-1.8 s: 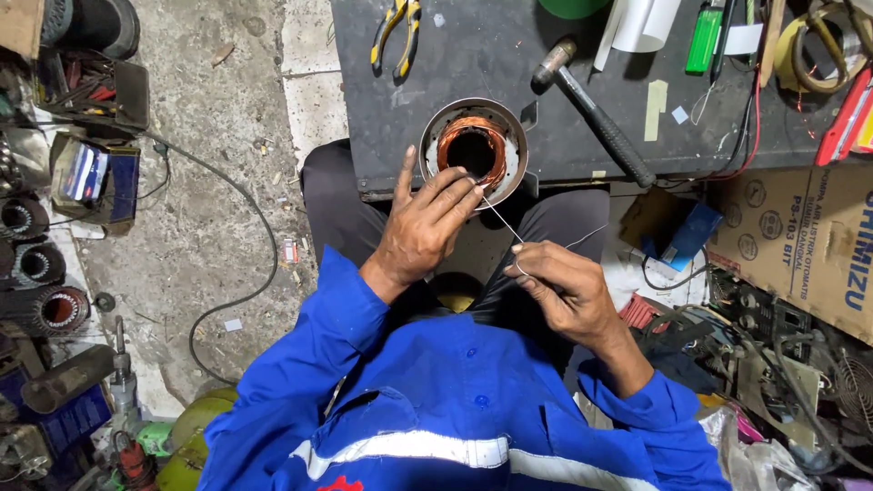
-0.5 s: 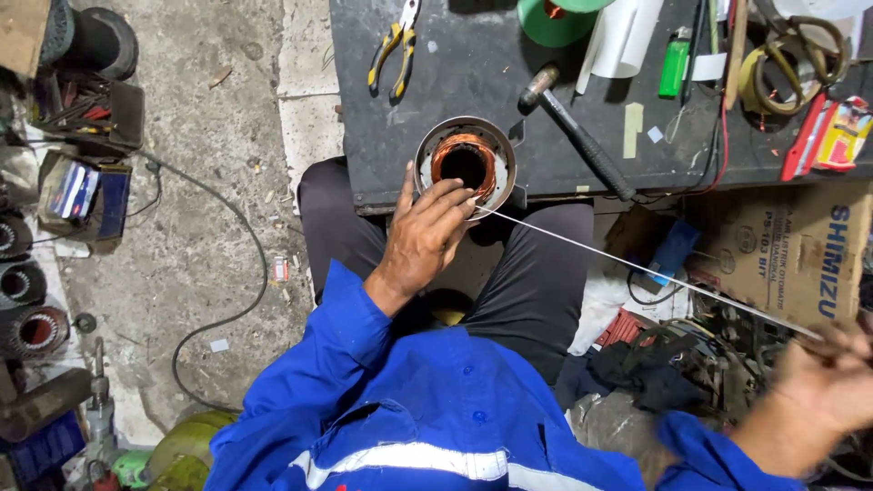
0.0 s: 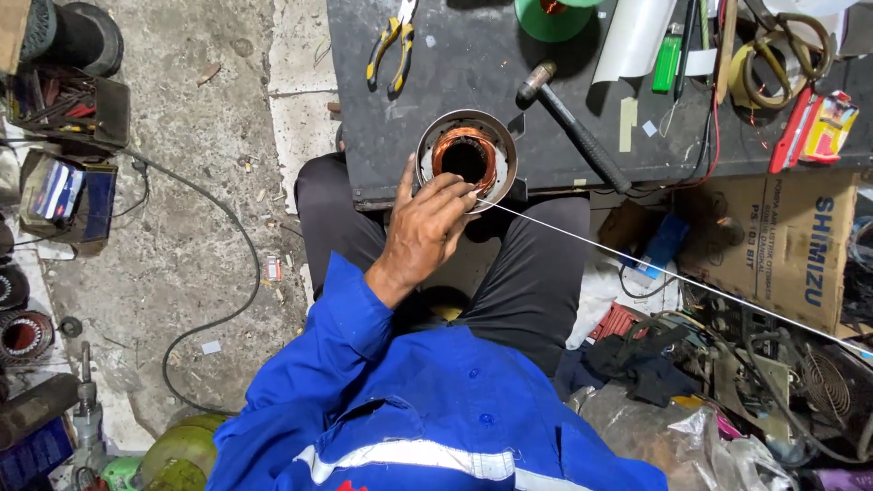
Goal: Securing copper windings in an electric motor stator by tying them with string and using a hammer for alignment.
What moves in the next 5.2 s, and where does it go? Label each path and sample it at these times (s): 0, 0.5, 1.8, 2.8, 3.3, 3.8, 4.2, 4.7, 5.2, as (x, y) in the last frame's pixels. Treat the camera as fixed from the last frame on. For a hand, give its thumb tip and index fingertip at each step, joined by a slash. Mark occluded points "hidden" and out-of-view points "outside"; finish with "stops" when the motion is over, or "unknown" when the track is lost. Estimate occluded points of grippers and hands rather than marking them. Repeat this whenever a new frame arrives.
white binding string: hidden hidden (645, 190) (539, 213) (534, 212) (533, 212) (523, 210) stops

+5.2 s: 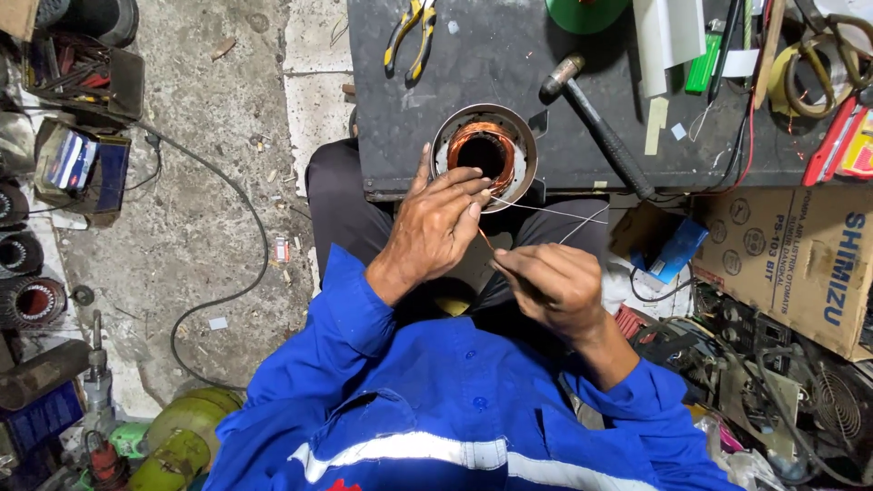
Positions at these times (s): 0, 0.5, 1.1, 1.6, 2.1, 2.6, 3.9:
white binding string: (548, 211) (548, 211) (522, 197) (502, 188) (519, 174) (524, 175) hidden
left hand: (483, 205)/(491, 197) (496, 213)/(493, 195) (480, 200)/(490, 190) (473, 191)/(490, 182) (481, 193)/(489, 184) (481, 198)/(490, 185) (474, 199)/(473, 207)
right hand: (499, 263)/(496, 257) (575, 233)/(570, 228) (539, 175)/(540, 190) (524, 200)/(514, 207) (500, 208)/(501, 205) (505, 211)/(504, 209) (489, 165)/(494, 173)

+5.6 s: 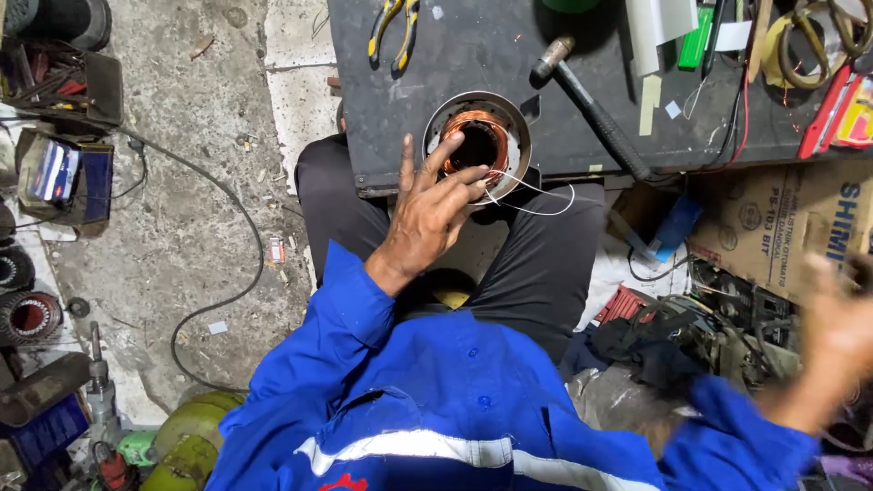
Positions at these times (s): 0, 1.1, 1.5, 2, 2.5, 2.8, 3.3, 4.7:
white binding string: hidden (515, 180) (520, 162) (505, 167) (485, 175) (487, 175) (491, 176) (524, 98)
black-handled hammer: (589, 109) (589, 109) (589, 109) (589, 109) (589, 109) (589, 109) (589, 109) (573, 90)
left hand: (485, 203)/(485, 191) (475, 198)/(476, 194) (473, 198)/(476, 193) (476, 199)/(477, 192) (482, 204)/(477, 192) (482, 203)/(471, 195) (487, 205)/(476, 190) (496, 79)/(499, 88)

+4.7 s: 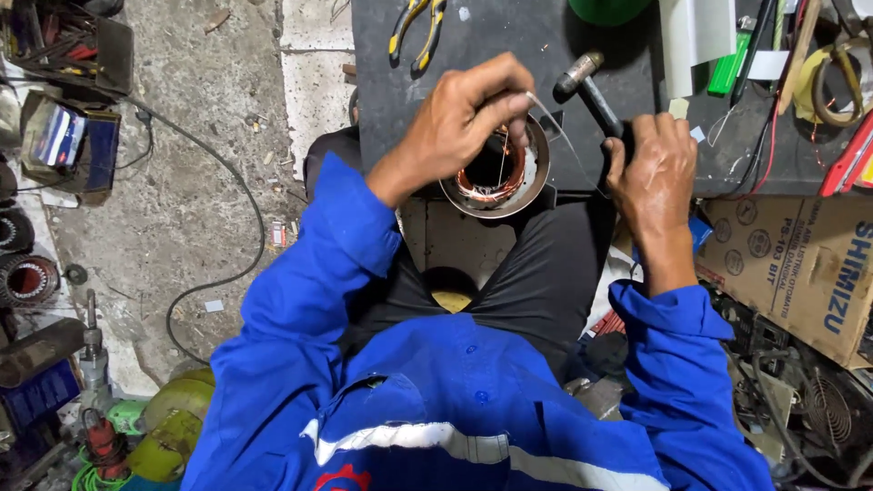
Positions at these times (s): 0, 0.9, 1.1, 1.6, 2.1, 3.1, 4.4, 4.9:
white binding string: (552, 123) (561, 117) (553, 110) (517, 204) (567, 211) (565, 237) (560, 223) (566, 218)
black-handled hammer: (599, 109) (539, 221) (618, 199) (593, 192) (559, 211) (565, 202) (538, 169) (627, 134)
left hand: (525, 101)/(527, 110) (530, 81)/(521, 99) (534, 84)/(524, 101) (554, 244)/(568, 254) (551, 235)/(555, 238) (551, 246)/(552, 240) (549, 235)/(548, 236) (547, 250)/(559, 252)
right hand: (615, 139)/(635, 138) (618, 262)/(557, 218) (652, 256)/(639, 204) (650, 250)/(634, 193) (617, 259)/(588, 215) (612, 240)/(589, 213) (634, 210)/(581, 160) (634, 180)/(638, 143)

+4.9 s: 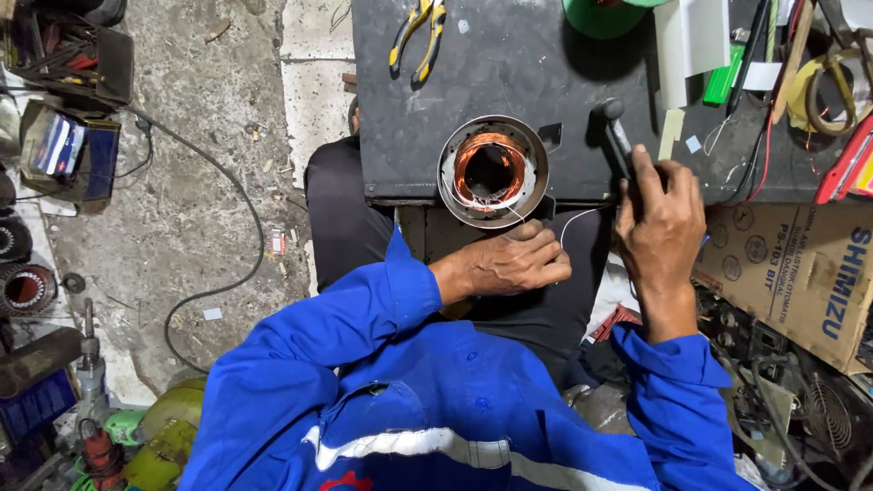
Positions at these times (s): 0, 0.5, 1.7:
white binding string: (563, 229) (515, 229) (516, 224)
black-handled hammer: (622, 147) (612, 192) (612, 192)
left hand: (546, 261)/(558, 263) (545, 302)/(555, 305) (497, 215)/(502, 213)
right hand: (630, 192)/(633, 156) (529, 252)/(522, 236) (537, 245)/(523, 241)

